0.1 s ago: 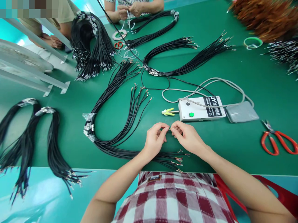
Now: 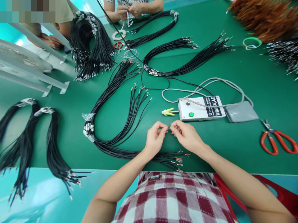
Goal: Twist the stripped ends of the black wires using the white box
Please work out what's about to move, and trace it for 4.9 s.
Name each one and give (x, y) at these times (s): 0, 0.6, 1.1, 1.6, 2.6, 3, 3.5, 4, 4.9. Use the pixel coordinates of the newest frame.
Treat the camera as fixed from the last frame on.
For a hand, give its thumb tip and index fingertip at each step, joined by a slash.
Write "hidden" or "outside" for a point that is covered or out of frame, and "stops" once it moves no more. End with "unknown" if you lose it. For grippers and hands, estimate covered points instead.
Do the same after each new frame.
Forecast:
black wire with stripped ends: (167, 129) (162, 123) (158, 114) (160, 113) (153, 112) (120, 92) hidden hidden hidden
left hand: (169, 126)/(167, 130) (163, 122)/(161, 125) (160, 111)/(157, 114) (161, 111)/(160, 114) (154, 110)/(152, 113) (125, 96)/(121, 90) (143, 119)/(147, 114) (153, 135)/(155, 131) (168, 142)/(168, 141)
right hand: (172, 128)/(171, 130) (166, 121)/(169, 122) (171, 112)/(171, 112) (172, 111)/(172, 112) (192, 122)/(196, 123) (188, 132)/(187, 131) (186, 133)/(184, 131) (186, 133)/(183, 130) (182, 134)/(178, 133)

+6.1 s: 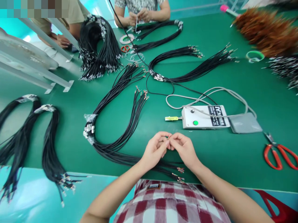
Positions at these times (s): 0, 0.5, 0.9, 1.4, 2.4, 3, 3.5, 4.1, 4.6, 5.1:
black wire with stripped ends: (168, 139) (173, 138) (174, 139) (170, 140) (171, 139) (165, 133) (163, 129) (161, 120) (163, 119) (163, 119)
left hand: (171, 140)/(171, 136) (172, 137)/(172, 139) (176, 139)/(171, 140) (171, 139)/(169, 140) (171, 135)/(168, 139) (168, 130)/(166, 133) (164, 127)/(164, 131) (163, 117)/(160, 121) (165, 116)/(164, 119) (165, 117)/(163, 119)
right hand: (168, 139)/(170, 143) (171, 138)/(172, 143) (169, 138)/(172, 143) (171, 139)/(171, 144) (172, 137)/(174, 142) (173, 136)/(172, 131) (173, 128)/(174, 128) (177, 116)/(176, 120) (177, 116)/(176, 122) (204, 128)/(200, 121)

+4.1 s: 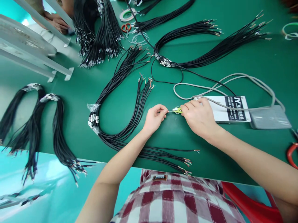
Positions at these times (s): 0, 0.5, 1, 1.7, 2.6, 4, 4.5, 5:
black wire with stripped ends: (168, 111) (170, 110) (170, 110) (166, 112) (167, 118) (158, 102) stops
left hand: (171, 109)/(167, 112) (173, 107)/(171, 110) (173, 108)/(171, 111) (169, 108)/(166, 112) (169, 119)/(167, 119) (189, 137)/(190, 137) (192, 140)/(191, 137) (190, 131)/(190, 133)
right hand: (187, 108)/(185, 112) (187, 107)/(185, 115) (220, 123)/(217, 114) (208, 132)/(206, 127) (191, 137)/(187, 135) (199, 137)/(199, 132) (192, 136)/(191, 138) (190, 135)/(190, 140)

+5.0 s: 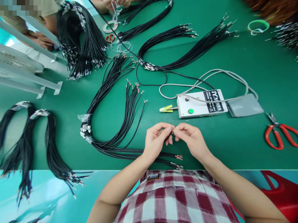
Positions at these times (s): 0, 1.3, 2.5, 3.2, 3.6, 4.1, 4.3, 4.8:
black wire with stripped ends: (172, 131) (168, 131) (150, 112) (154, 111) (154, 111) (139, 104) (142, 108) (110, 97)
left hand: (173, 127)/(174, 129) (169, 129)/(169, 130) (157, 110)/(155, 112) (158, 109)/(158, 111) (156, 109)/(156, 112) (146, 111)/(139, 101) (144, 112)/(142, 112) (118, 99)/(114, 100)
right hand: (174, 131)/(175, 135) (172, 129)/(172, 133) (171, 106)/(171, 111) (182, 112)/(179, 107) (193, 119)/(191, 115) (188, 130)/(185, 131) (186, 130)/(183, 130) (185, 130)/(181, 127)

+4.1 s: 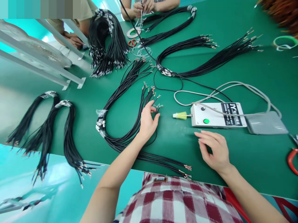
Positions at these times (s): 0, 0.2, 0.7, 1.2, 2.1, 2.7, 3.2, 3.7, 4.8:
black wire with stripped ends: (157, 108) (159, 112) (130, 98) (136, 99) stops
black wire with stripped ends: hidden hidden hidden (181, 153) (176, 137) (176, 136) (176, 136) (176, 136) (175, 131)
left hand: (159, 115)/(155, 104) (157, 115)/(156, 115) (134, 100)/(131, 100) (180, 154)/(180, 154) (177, 139)/(175, 142) (179, 139)/(174, 141) (179, 139)/(173, 140) (180, 140)/(174, 138) (175, 130)/(175, 134)
right hand: (201, 140)/(199, 141) (199, 140)/(197, 139) (198, 139)/(195, 136) (198, 139)/(193, 136) (187, 135)/(185, 133) (184, 133)/(184, 135) (185, 132)/(180, 131) (177, 135)/(178, 136) (186, 132)/(184, 132)

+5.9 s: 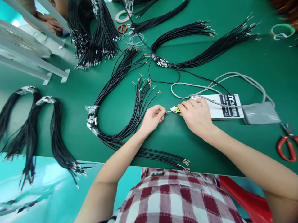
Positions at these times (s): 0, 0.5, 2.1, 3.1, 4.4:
black wire with stripped ends: hidden hidden hidden (175, 137) (174, 129)
right hand: (184, 108)/(181, 110) (182, 106)/(182, 112) (196, 134)/(193, 132) (190, 136)/(187, 133) (176, 129)/(176, 132)

